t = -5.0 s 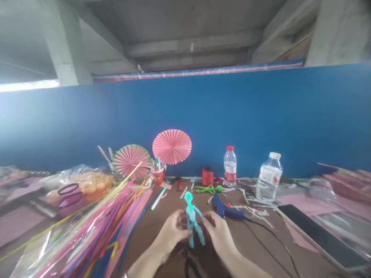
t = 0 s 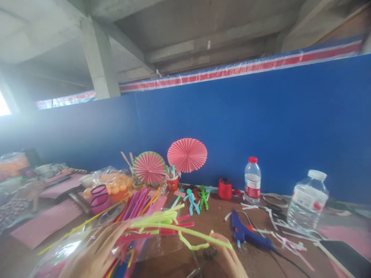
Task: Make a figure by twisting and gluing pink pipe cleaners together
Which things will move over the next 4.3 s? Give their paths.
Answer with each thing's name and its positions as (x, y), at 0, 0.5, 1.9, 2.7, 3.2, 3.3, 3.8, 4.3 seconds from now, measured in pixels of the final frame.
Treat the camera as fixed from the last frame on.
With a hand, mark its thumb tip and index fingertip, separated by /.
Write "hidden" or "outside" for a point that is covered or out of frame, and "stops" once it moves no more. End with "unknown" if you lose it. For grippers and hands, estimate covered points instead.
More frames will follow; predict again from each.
clear bag of green pipe cleaners: (130, 236) (147, 263) (136, 256) (144, 260) (142, 256) (141, 253) (138, 250) (138, 253)
bunch of pink pipe cleaners: (148, 234) (158, 267) (157, 275) outside (170, 277) (179, 270) (179, 264) (179, 270)
left hand: (112, 246)/(127, 224) (128, 273)/(146, 242) (136, 265)/(158, 255) outside/(174, 239) (187, 259)/(194, 250) (183, 253)/(191, 242) (186, 252)/(193, 234) (199, 262)/(202, 238)
right hand: (209, 264)/(208, 244) (219, 259)/(215, 264) (215, 277)/(202, 260) (214, 271)/(206, 270) (215, 262)/(214, 249) (214, 267)/(213, 258) (218, 243)/(217, 246) (208, 249)/(205, 257)

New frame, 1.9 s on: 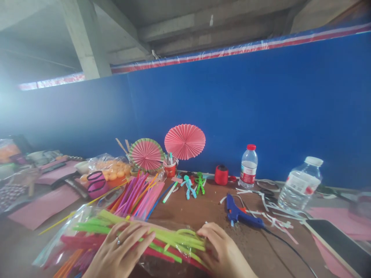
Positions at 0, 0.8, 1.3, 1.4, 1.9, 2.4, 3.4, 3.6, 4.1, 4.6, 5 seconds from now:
clear bag of green pipe cleaners: (130, 238) (139, 241) (136, 236) (134, 234) (132, 231) (134, 233) (138, 227) stops
bunch of pink pipe cleaners: (154, 252) (161, 256) (166, 253) (175, 247) (175, 243) (175, 247) (169, 240) (167, 243) (166, 249) (165, 248) (169, 245)
left hand: (133, 244)/(154, 235) (156, 277)/(170, 221) (183, 238)/(189, 230) (179, 232)/(187, 223) (182, 232)/(189, 216) (194, 241)/(198, 219) (186, 218)/(191, 204) (188, 223)/(194, 206) (187, 245)/(195, 208) (192, 225)/(200, 210) (194, 226)/(200, 209)
right hand: (209, 252)/(197, 239) (207, 247)/(200, 246) (209, 240)/(209, 229) (208, 244)/(207, 236) (212, 223)/(212, 226) (203, 229)/(200, 236) (207, 221)/(193, 221) (202, 236)/(192, 232) (207, 233)/(193, 233) (201, 240)/(192, 239) (204, 230)/(190, 227)

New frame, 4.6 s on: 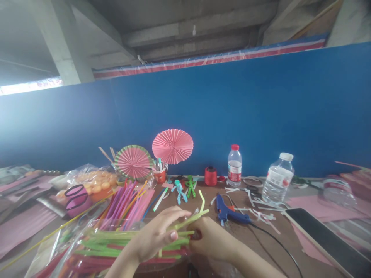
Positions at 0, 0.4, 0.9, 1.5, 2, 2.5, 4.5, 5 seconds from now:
clear bag of green pipe cleaners: (125, 243) (126, 241) (127, 240) (126, 240) (126, 239) (123, 239) (140, 231) (137, 229)
bunch of pink pipe cleaners: (154, 261) (158, 257) (176, 250) (176, 248) (174, 248) (170, 249) hidden (182, 234)
left hand: (180, 232)/(189, 215) (184, 232)/(190, 214) (178, 239)/(190, 211) (175, 235)/(186, 209) (178, 235)/(187, 210) (178, 234)/(187, 210) (187, 229)/(192, 219) (177, 225)/(182, 216)
right hand: (191, 246)/(182, 246) (194, 235)/(180, 234) (190, 229)/(179, 230) (186, 241)/(177, 229) (188, 235)/(186, 244) (186, 240)/(182, 240) (195, 231)/(190, 233) (202, 219)/(200, 223)

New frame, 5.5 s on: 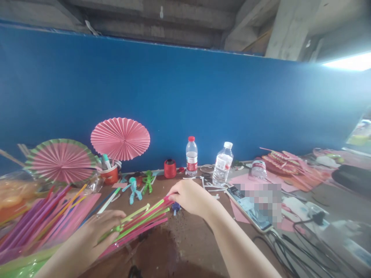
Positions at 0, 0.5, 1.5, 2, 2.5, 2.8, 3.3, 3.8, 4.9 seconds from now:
clear bag of green pipe cleaners: (52, 257) (66, 252) (66, 249) (50, 257) (38, 262) (39, 262) (35, 267) (32, 267) (22, 273)
bunch of pink pipe cleaners: (136, 232) (144, 228) (144, 236) (144, 230) (139, 232) (149, 229) (148, 239) (151, 236) (151, 233)
left hand: (115, 233)/(123, 219) (132, 231)/(140, 215) (128, 233)/(140, 227) (132, 232)/(139, 222) (127, 230)/(134, 226) (123, 227)/(130, 227) (123, 226)/(126, 232) (128, 234)/(130, 237) (111, 220)/(119, 210)
right hand: (174, 196)/(168, 201) (166, 205)/(163, 212) (148, 226)/(158, 231) (169, 214)/(175, 223) (174, 211)/(180, 218) (175, 196)/(183, 206) (180, 212)/(176, 218) (171, 221)/(165, 225) (163, 195)/(166, 187)

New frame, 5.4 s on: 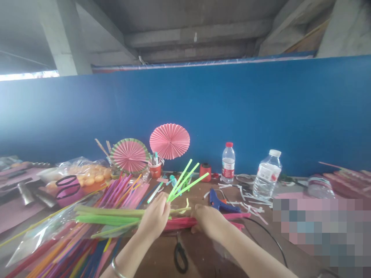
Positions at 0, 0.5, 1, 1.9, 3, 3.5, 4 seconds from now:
clear bag of green pipe cleaners: (119, 219) (123, 218) (129, 214) (133, 215) (110, 208) (134, 165) (158, 190)
bunch of pink pipe cleaners: (194, 222) (211, 219) (225, 167) (219, 166) (204, 212) (223, 231) (223, 231)
left hand: (168, 201)/(171, 203) (169, 200)/(171, 202) (169, 199)/(169, 198) (170, 200)/(169, 199) (148, 184)/(149, 193) (94, 117)/(105, 123) (126, 140)/(132, 140)
right hand: (194, 232)/(194, 222) (202, 223)/(203, 223) (228, 176)/(229, 179) (208, 180)/(212, 187) (201, 206)/(202, 201) (143, 251)/(170, 174) (173, 227)/(185, 184)

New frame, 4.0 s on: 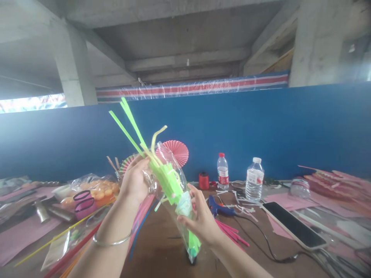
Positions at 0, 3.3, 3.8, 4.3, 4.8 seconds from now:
clear bag of green pipe cleaners: (171, 189) hidden hidden (105, 221) (95, 233)
bunch of pink pipe cleaners: (223, 227) (202, 215) stops
pile of multicoloured pipe cleaners: (99, 232) (99, 232) (106, 238) (110, 242) (111, 237)
right hand: (182, 218)/(188, 186) (208, 231)/(203, 225) (208, 231)/(203, 227) (213, 229)/(208, 221) (218, 230)/(215, 225)

